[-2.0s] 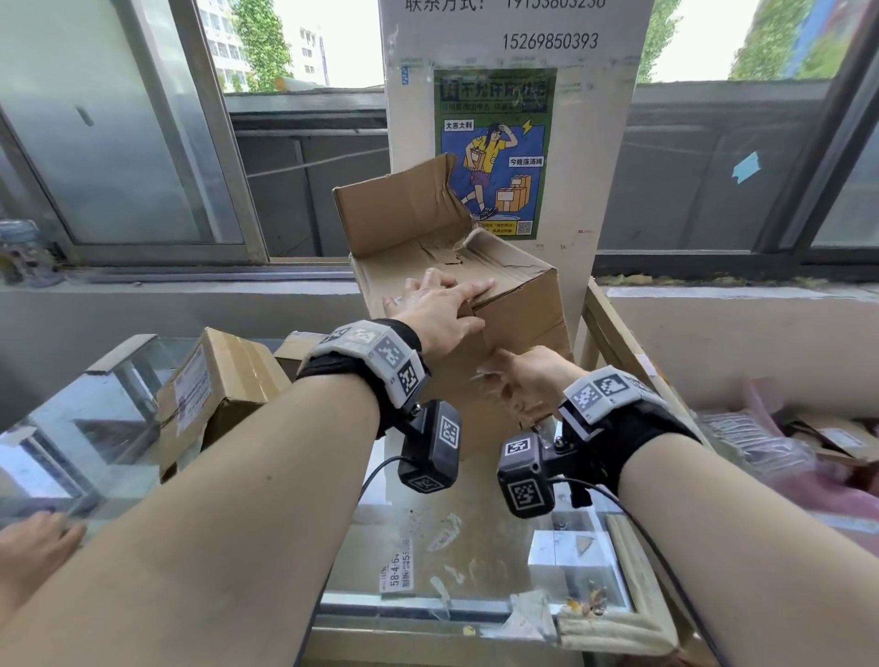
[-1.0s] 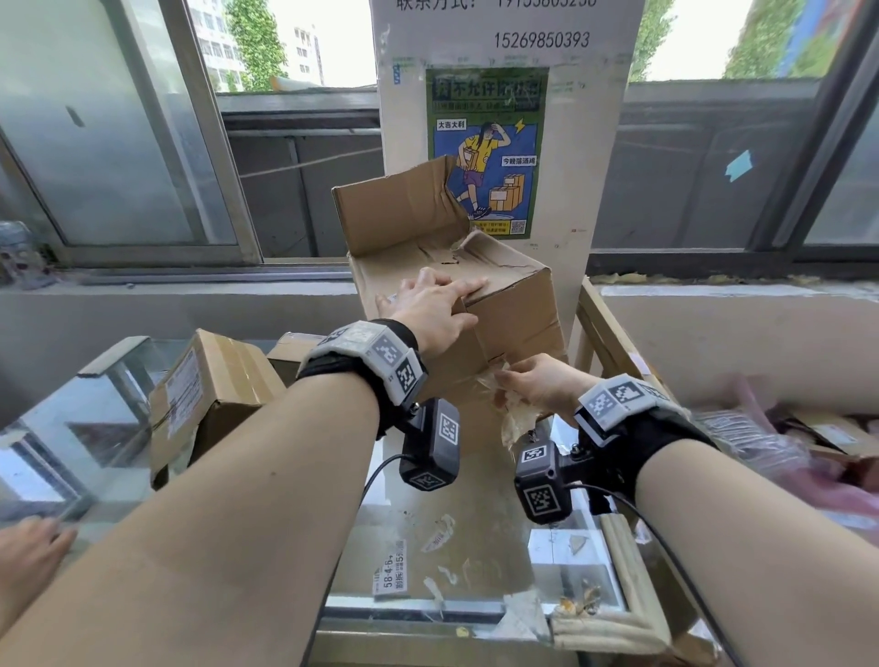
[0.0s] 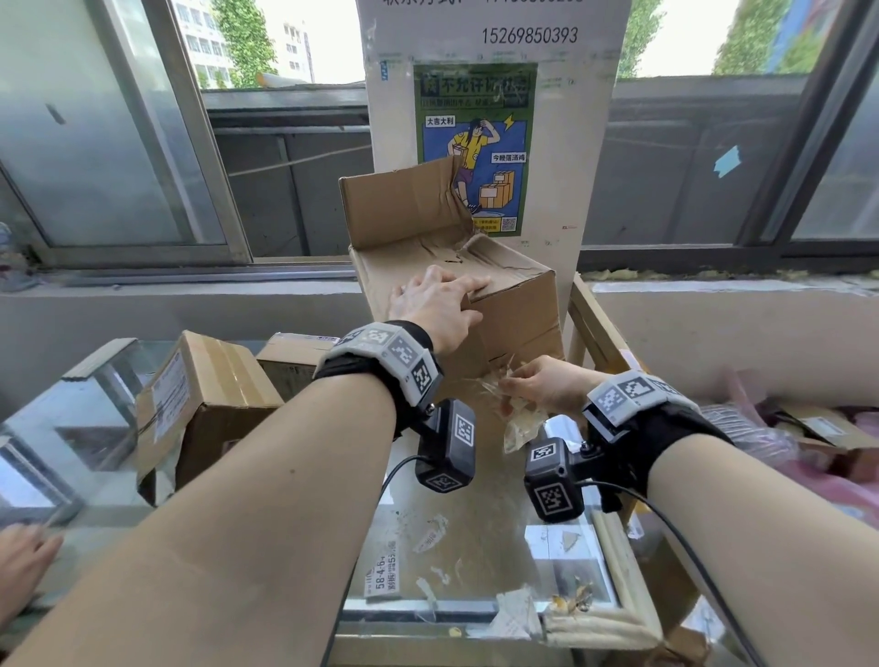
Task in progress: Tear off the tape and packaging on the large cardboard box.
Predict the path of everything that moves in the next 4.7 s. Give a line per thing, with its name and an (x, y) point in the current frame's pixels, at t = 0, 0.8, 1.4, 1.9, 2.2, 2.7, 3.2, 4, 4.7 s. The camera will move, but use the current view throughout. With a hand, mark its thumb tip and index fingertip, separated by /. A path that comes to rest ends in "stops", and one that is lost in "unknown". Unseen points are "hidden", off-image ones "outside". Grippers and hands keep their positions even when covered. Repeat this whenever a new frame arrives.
large cardboard box: (460, 303) (486, 317) (491, 316) (493, 317) (489, 315) (491, 316) (497, 317) (494, 313) (479, 313)
crumpled packing tape strip: (516, 414) (516, 422) (516, 422) (516, 422) (501, 420) (484, 418) (512, 408) (509, 409) (493, 405)
left hand: (479, 307)/(486, 272) (507, 343)/(485, 288) (485, 356)/(474, 295) (487, 357)/(475, 293) (482, 355)/(472, 296) (490, 360)/(471, 295) (541, 348)/(492, 285) (535, 341)/(497, 299) (519, 335)/(483, 297)
right hand: (494, 381)/(501, 414) (514, 388)/(499, 378) (514, 378)/(498, 380) (493, 407)/(503, 386) (508, 401)/(502, 392) (485, 382)/(523, 367) (533, 361)/(522, 383) (508, 378)/(522, 384) (531, 383)/(530, 381)

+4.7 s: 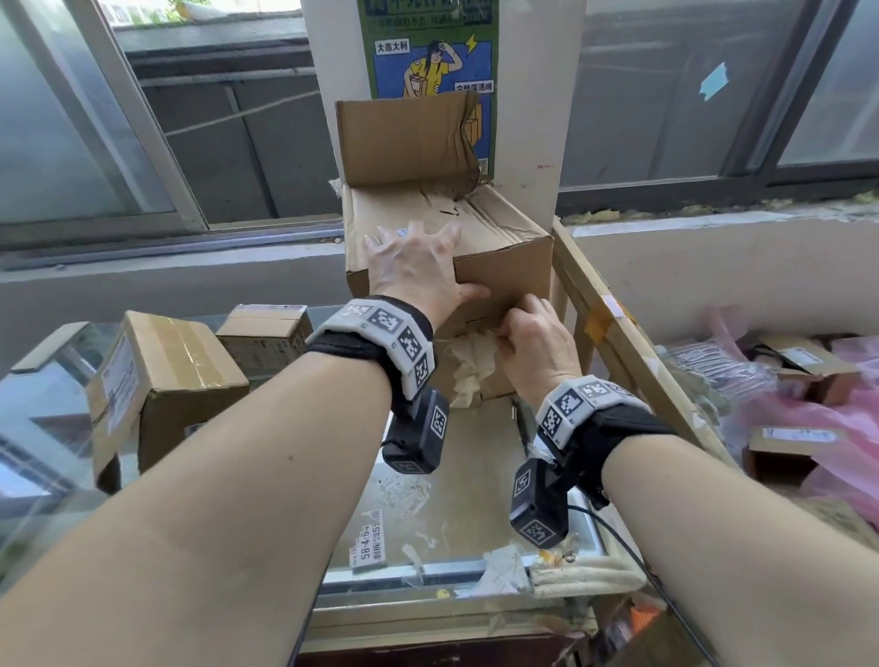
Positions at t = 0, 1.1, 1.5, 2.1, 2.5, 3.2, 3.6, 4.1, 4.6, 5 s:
large cardboard box: (448, 268) (452, 270) (446, 268) (404, 263) (367, 259) (380, 256) (388, 256) (376, 254) stops
crumpled packing tape strip: (470, 366) (473, 376) (468, 375) (301, 358) stops
left hand: (492, 289)/(451, 250) (498, 290)/(453, 255) (493, 287)/(449, 250) (446, 281)/(401, 251) (404, 283)/(378, 226) (408, 276)/(450, 199) (409, 271)/(458, 203) (398, 285)/(432, 198) (400, 281)/(439, 204) (381, 284)/(416, 198)
right hand: (508, 340)/(508, 338) (498, 368)/(492, 371) (482, 369)/(484, 372) (481, 338)/(480, 329) (436, 321)/(438, 339) (437, 353)/(433, 350) (436, 346)/(438, 353) (420, 339)/(434, 357) (419, 324)/(414, 315) (424, 341)/(422, 345)

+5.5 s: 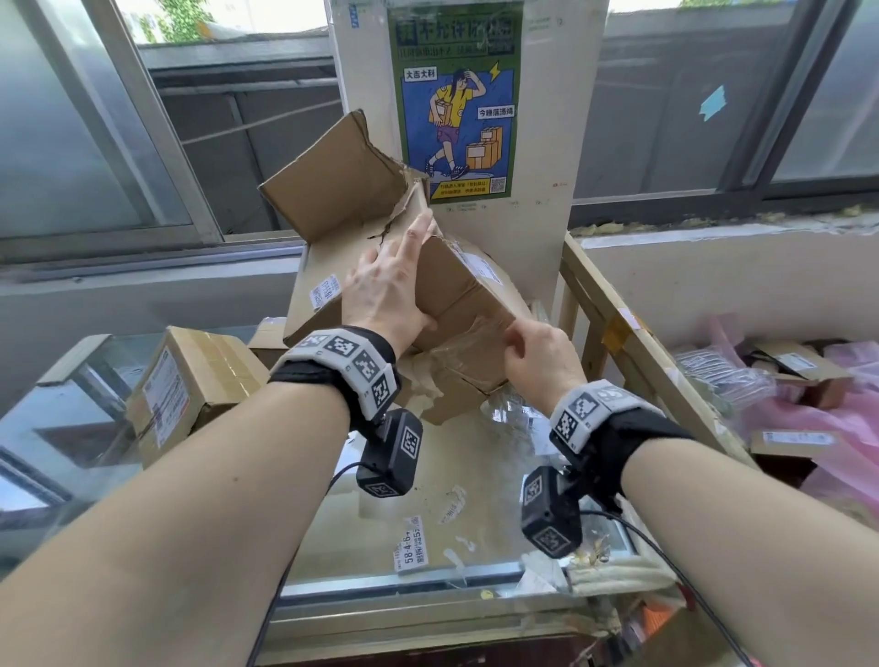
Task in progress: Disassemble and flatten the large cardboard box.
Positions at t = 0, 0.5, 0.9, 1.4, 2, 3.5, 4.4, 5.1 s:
large cardboard box: (405, 282) (389, 287) (392, 294) (472, 322) (478, 330) (469, 333) (465, 335) (455, 333)
left hand: (436, 328)/(423, 213) (416, 305)/(404, 238) (415, 311)/(400, 263) (446, 339)/(459, 342) (465, 357)/(458, 362) (465, 371)/(467, 376) (438, 324)/(454, 377) (424, 327)/(444, 381)
right hand: (513, 340)/(501, 337) (435, 314)/(454, 346) (475, 322)/(481, 325) (465, 345)/(466, 348) (511, 375)/(498, 318) (495, 366)/(492, 309) (490, 366)/(482, 328) (471, 337)/(484, 337)

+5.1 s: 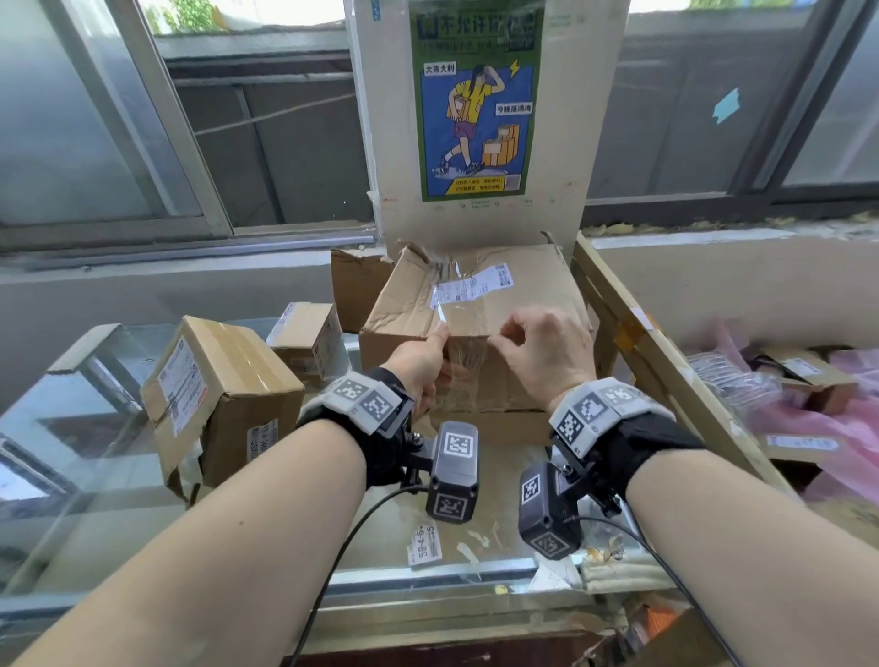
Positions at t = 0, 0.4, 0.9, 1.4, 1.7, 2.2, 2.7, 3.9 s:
large cardboard box: (474, 327) (478, 324) (471, 336) (459, 332) (449, 338) (462, 358) (473, 308) (478, 291)
crumpled packing tape strip: (464, 364) (464, 364) (464, 364) (464, 364) (464, 364) (464, 364) hidden (447, 182)
left hand: (442, 320)/(461, 375) (447, 326)/(463, 371) (444, 341)/(476, 389) (426, 364)/(430, 386) (393, 299)/(391, 297) (390, 343)/(380, 336) (385, 333)/(373, 301) (414, 250)/(408, 235)
right hand: (491, 331)/(503, 331) (484, 340)/(494, 343) (460, 316)/(484, 312) (454, 320)/(467, 309) (440, 338)/(456, 328) (424, 283)/(449, 287) (439, 225)/(437, 236) (468, 163)/(449, 192)

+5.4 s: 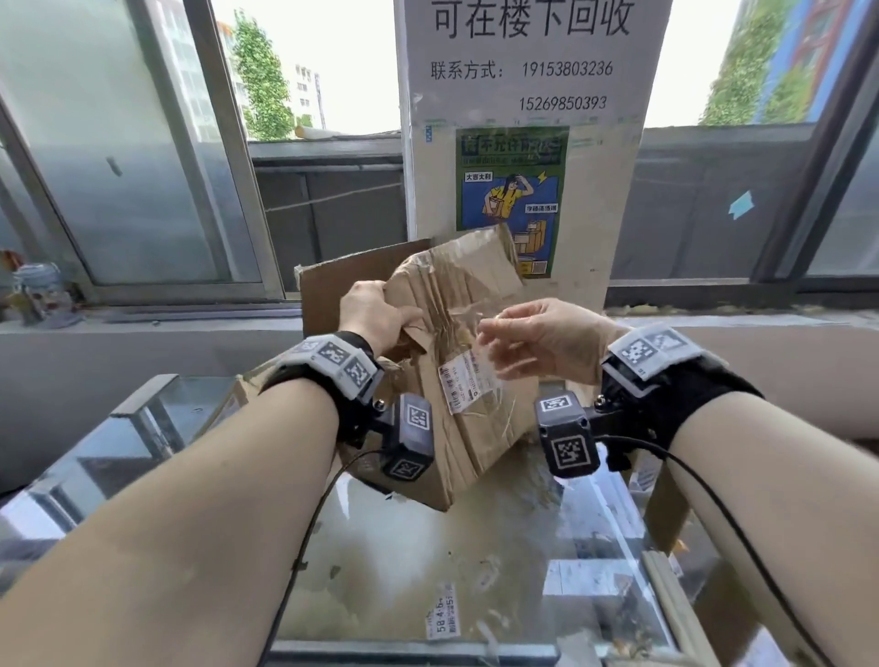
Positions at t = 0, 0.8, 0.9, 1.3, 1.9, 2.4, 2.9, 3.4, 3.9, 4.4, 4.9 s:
large cardboard box: (433, 364) (415, 347) (419, 356) (415, 343) (412, 351) (418, 358) (420, 361) (423, 362) (419, 360) (417, 363) (411, 360)
crumpled packing tape strip: (478, 337) (528, 423) (527, 430) (503, 412) (485, 391) (496, 406) (490, 431) (492, 437) (517, 441) (492, 424) (503, 407)
left hand: (424, 309)/(403, 307) (431, 394)/(449, 373) (450, 444)/(456, 397) (435, 486)/(445, 386) (436, 438)/(453, 373) (459, 436)/(460, 366) (458, 434)/(457, 369) (450, 437)/(456, 370) (445, 440)/(450, 369) (439, 442)/(450, 377) (437, 438)/(449, 380)
right hand: (480, 328)/(479, 344) (538, 411)/(550, 424) (523, 423)/(545, 432) (507, 407)/(511, 412) (499, 375)/(492, 356) (515, 386)/(499, 386) (473, 420)/(495, 424) (498, 446)/(505, 438) (526, 448)/(542, 431) (498, 407)/(504, 405) (511, 403)/(513, 393)

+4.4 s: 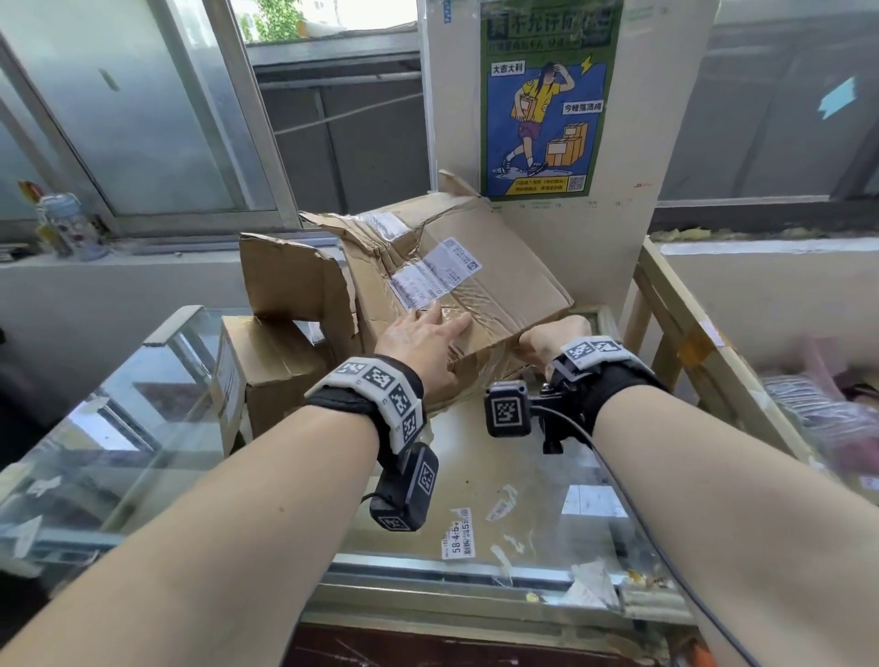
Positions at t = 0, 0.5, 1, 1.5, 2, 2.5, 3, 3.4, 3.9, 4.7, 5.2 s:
crumpled packing tape strip: (514, 358) (527, 340) (522, 348) (489, 370) (484, 373) (481, 369) (482, 371) (495, 360) (496, 365) (488, 369) (502, 381)
left hand: (456, 376)/(469, 308) (454, 371)/(468, 310) (448, 372)/(465, 310) (466, 380)/(469, 317) (472, 368)/(485, 312) (462, 365)/(463, 295) (448, 372)/(460, 303) (470, 370)/(468, 307) (457, 371)/(470, 307) (458, 366)/(464, 305) (473, 381)/(487, 315)
right hand: (521, 341)/(528, 338) (536, 336)/(539, 325) (565, 315)/(557, 324) (522, 358)/(512, 354) (494, 358)/(494, 354) (480, 345)/(495, 349) (469, 354)/(495, 356) (484, 358)/(503, 364) (493, 350)/(498, 365) (479, 355)/(500, 364) (503, 371)/(504, 381)

